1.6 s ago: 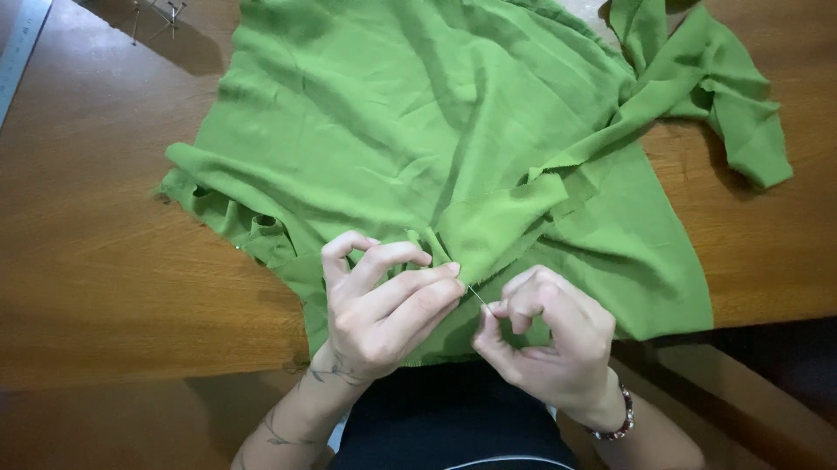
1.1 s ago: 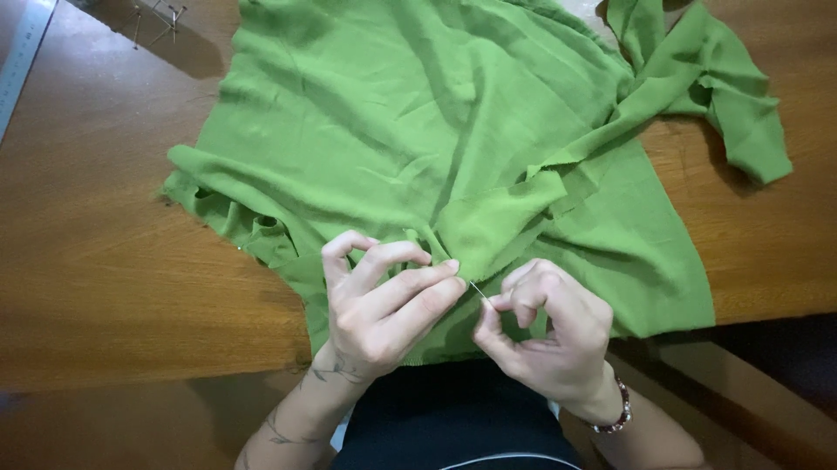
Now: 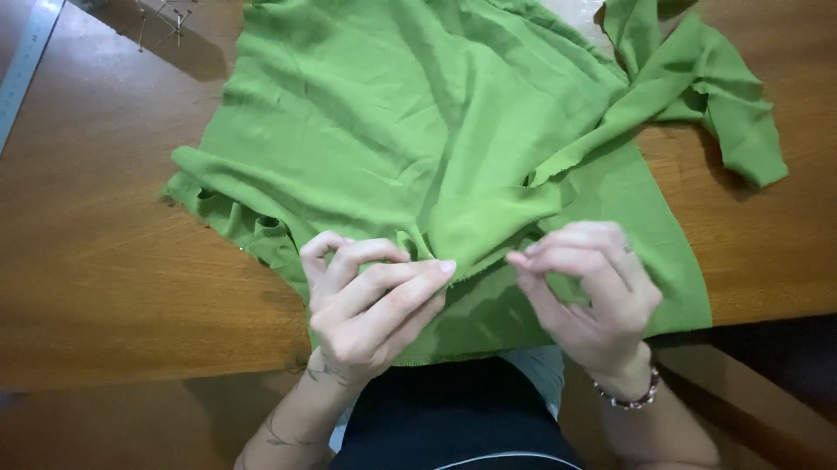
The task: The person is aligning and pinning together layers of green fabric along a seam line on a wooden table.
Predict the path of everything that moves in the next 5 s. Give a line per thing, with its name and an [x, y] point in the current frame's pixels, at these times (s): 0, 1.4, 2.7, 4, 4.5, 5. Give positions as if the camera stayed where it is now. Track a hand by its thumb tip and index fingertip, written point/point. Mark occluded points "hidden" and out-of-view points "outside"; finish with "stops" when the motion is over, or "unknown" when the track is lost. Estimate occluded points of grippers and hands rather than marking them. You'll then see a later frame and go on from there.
large green fabric garment piece: [438, 170] [342, 213] [326, 218] [331, 216] [336, 221] [340, 217]
long green fabric strip: [680, 78] [522, 126] [521, 181] [471, 194] [481, 200] [489, 198]
metal sewing pin: hidden [278, 304] [266, 293] [262, 303] [260, 310] [260, 313]
left hand: [446, 271]/[450, 265] [266, 295]/[285, 295] [254, 284]/[276, 291] [247, 300]/[274, 300] [255, 311]/[273, 302] [256, 310]/[272, 308]
right hand: [511, 260]/[530, 262] [522, 283]/[399, 187] [370, 279]/[360, 256] [320, 304]/[332, 300] [363, 289]/[332, 291] [356, 285]/[341, 287]

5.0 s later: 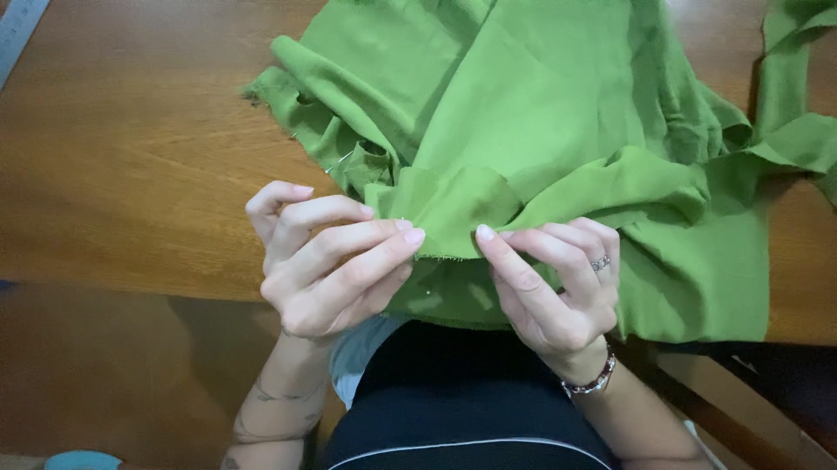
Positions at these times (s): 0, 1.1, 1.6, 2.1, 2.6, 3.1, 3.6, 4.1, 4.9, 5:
large green fabric garment piece: [517, 150] [532, 135] [527, 117] [470, 134] [451, 125] [478, 138] [475, 139] [492, 137] [527, 137] [526, 138]
long green fabric strip: [758, 157] [835, 136] outside outside outside outside outside outside [808, 128] [805, 126]
metal sewing pin: hidden hidden hidden hidden hidden hidden outside outside [510, 249] [509, 247]
left hand: [406, 235]/[420, 236] [498, 228]/[514, 225] [489, 243]/[495, 240] [487, 249]/[494, 251] [481, 238]/[496, 243] [486, 246]/[490, 252] [485, 247]/[485, 253] [487, 251]/[493, 243] [493, 230]/[499, 237] [493, 230]/[498, 237]
right hand: [495, 231]/[483, 229] [523, 228]/[519, 227] [505, 268]/[522, 235] outside outside outside outside [545, 128]/[524, 101] [525, 259]/[538, 256] [523, 260]/[533, 257]

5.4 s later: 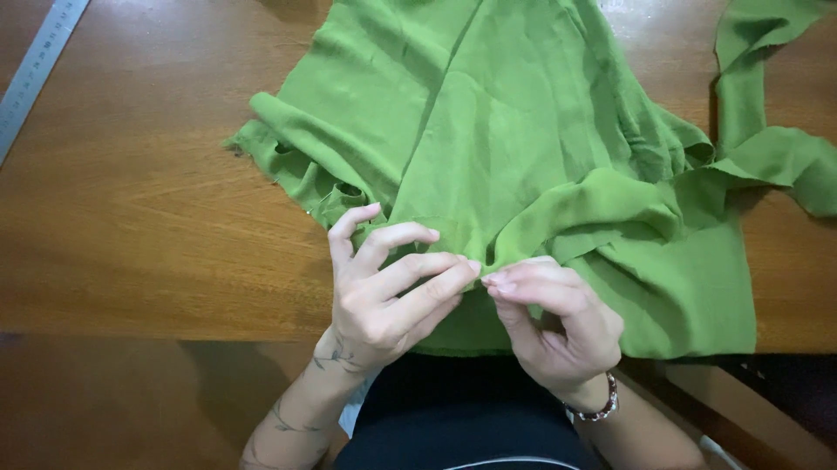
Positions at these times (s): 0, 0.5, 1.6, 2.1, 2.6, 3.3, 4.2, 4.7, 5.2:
large green fabric garment piece: [490, 176] [491, 177] [493, 182] [495, 185] [493, 181] [514, 181] [515, 169] [519, 170] [522, 176]
long green fabric strip: [745, 159] [747, 159] [746, 164] [748, 166] [752, 170] [782, 165] [775, 158] [777, 155] [776, 162]
left hand: [465, 267]/[471, 273] [473, 287]/[466, 275] [467, 290]/[469, 289] [467, 285]/[468, 286] [454, 283]/[460, 277] [497, 276]/[508, 263] [459, 255]/[467, 259] [452, 270]/[466, 259] [466, 286]/[468, 266]
right hand: [496, 289]/[505, 287] [480, 322]/[468, 324] [489, 320]/[476, 325] [500, 277]/[490, 273] [543, 255]/[533, 243] [502, 285]/[522, 258] [524, 249]/[527, 247] [523, 276]/[508, 279] [487, 279]/[502, 292]

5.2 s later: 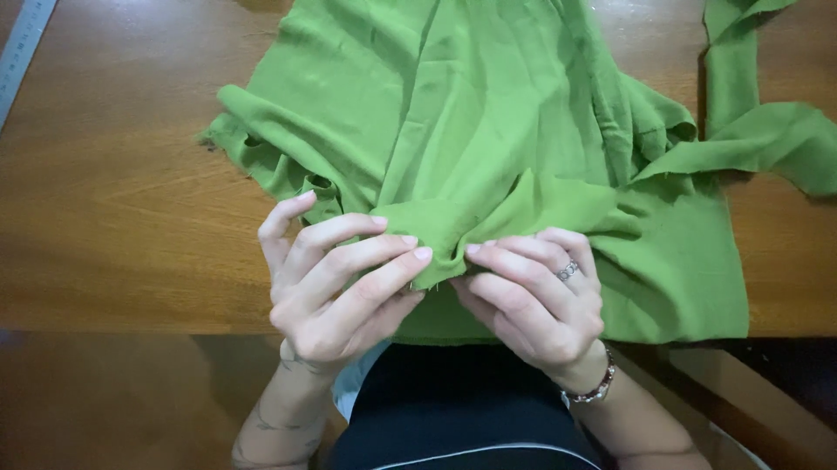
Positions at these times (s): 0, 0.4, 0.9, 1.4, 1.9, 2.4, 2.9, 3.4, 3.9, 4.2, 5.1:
large green fabric garment piece: [484, 163] [480, 167] [478, 177] [470, 175] [454, 157] [455, 159] [455, 158] [460, 161] [457, 160] [456, 162] [467, 167]
long green fabric strip: [739, 141] [749, 144] [775, 158] outside [730, 127] [732, 132] [719, 133] [720, 137] [711, 138] [714, 142] [718, 148]
metal sewing pin: hidden [439, 245] hidden hidden hidden [390, 225] [387, 226] [390, 232] [384, 237] [384, 243] [394, 254]
left hand: [423, 277]/[428, 256] [445, 255]/[452, 251] [447, 226]/[454, 229] [425, 220]/[420, 223] [400, 216]/[400, 218] [406, 228]/[408, 231] [400, 222]/[402, 233] [384, 235]/[404, 244] [376, 244]/[399, 250] [385, 246]/[399, 256] [399, 257]/[406, 268]
right hand: [453, 269]/[469, 282] [530, 248]/[530, 254] [547, 206]/[561, 189] unknown

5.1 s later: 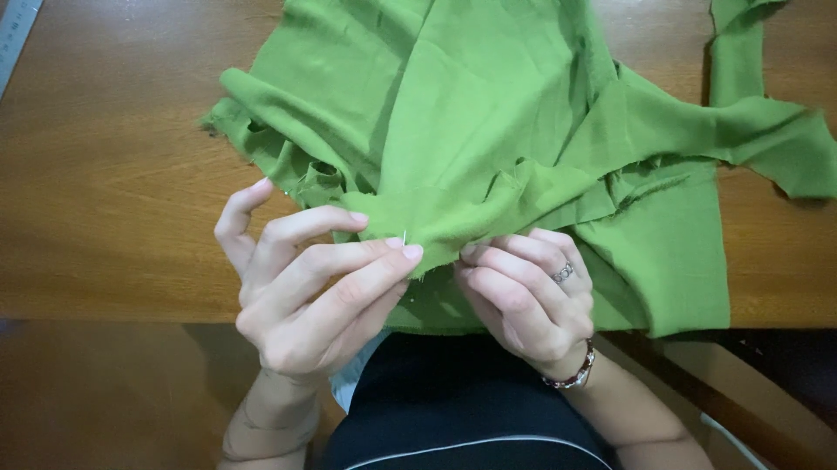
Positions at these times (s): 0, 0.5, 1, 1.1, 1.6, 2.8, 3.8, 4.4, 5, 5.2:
large green fabric garment piece: [477, 154] [481, 152] [479, 153] [481, 152] [485, 152] [425, 143] [436, 137] [465, 137] [474, 139] [473, 140]
long green fabric strip: [732, 133] [740, 132] [741, 133] [744, 131] [756, 135] outside outside [754, 126] [763, 127] [765, 127]
metal sewing pin: [404, 240] [405, 245] [436, 249] [440, 249] [476, 257] hidden hidden hidden hidden hidden
left hand: [409, 244]/[416, 255] [413, 254]/[417, 262] [440, 253]/[435, 276] [448, 255]/[441, 279] [547, 274]/[566, 261] [477, 269]/[473, 263] [471, 262]/[469, 254] [467, 258]/[466, 258] [468, 263]/[470, 265] [473, 261]/[470, 265]
right hand: [458, 259]/[467, 270] [494, 265]/[503, 264] [514, 261]/[511, 250] [519, 261]/[516, 251] [545, 272]/[552, 261] [327, 39]/[322, 20] outside [517, 288]/[548, 313] [488, 287]/[539, 328] [496, 295]/[549, 336]

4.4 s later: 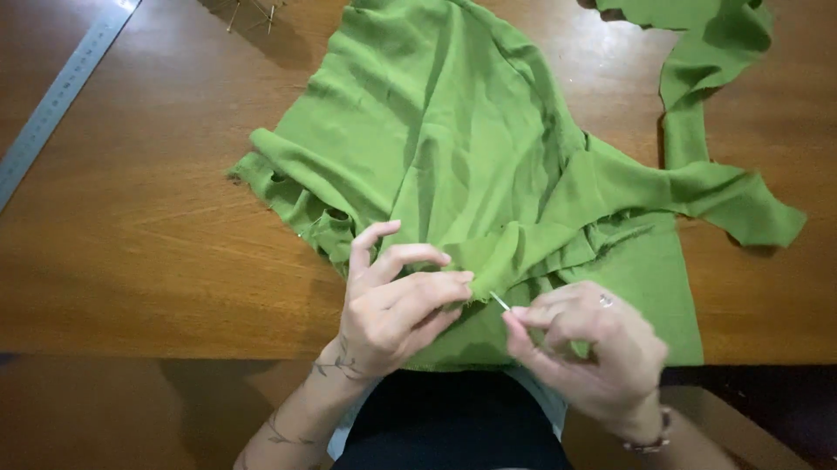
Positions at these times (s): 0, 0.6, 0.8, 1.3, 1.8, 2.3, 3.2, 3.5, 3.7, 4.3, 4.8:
large green fabric garment piece: [464, 189] [472, 191] [471, 191] [473, 191] [472, 193] [471, 193] [491, 196] [492, 200] [490, 200] [480, 194] [471, 190]
long green fabric strip: [693, 187] [700, 187] [702, 188] [703, 186] [701, 186] [699, 187] [708, 191] [710, 194] [709, 198] [689, 230] [692, 260]
metal sewing pin: [501, 303] [487, 305] [494, 313] [487, 305] [489, 303] [477, 297] [458, 284] [461, 285] [456, 280] [443, 278] [445, 269]
left hand: [466, 293]/[466, 293] [468, 296]/[469, 299] [472, 295]/[469, 299] [473, 296]/[470, 300] [470, 297]/[472, 300] [473, 300]/[469, 300] [456, 291]/[466, 285] [461, 294]/[468, 288] [459, 288]/[464, 284] [452, 286]/[458, 291] [449, 266]/[460, 278]
right hand: [511, 320]/[539, 342] [485, 319]/[531, 357] [493, 326]/[541, 363] [485, 319]/[531, 356] [484, 316]/[530, 354] [474, 304]/[505, 325] [520, 270]/[552, 254] [549, 253]/[542, 237] [565, 247]/[557, 218] [686, 257]/[598, 212] [567, 258]/[550, 152]

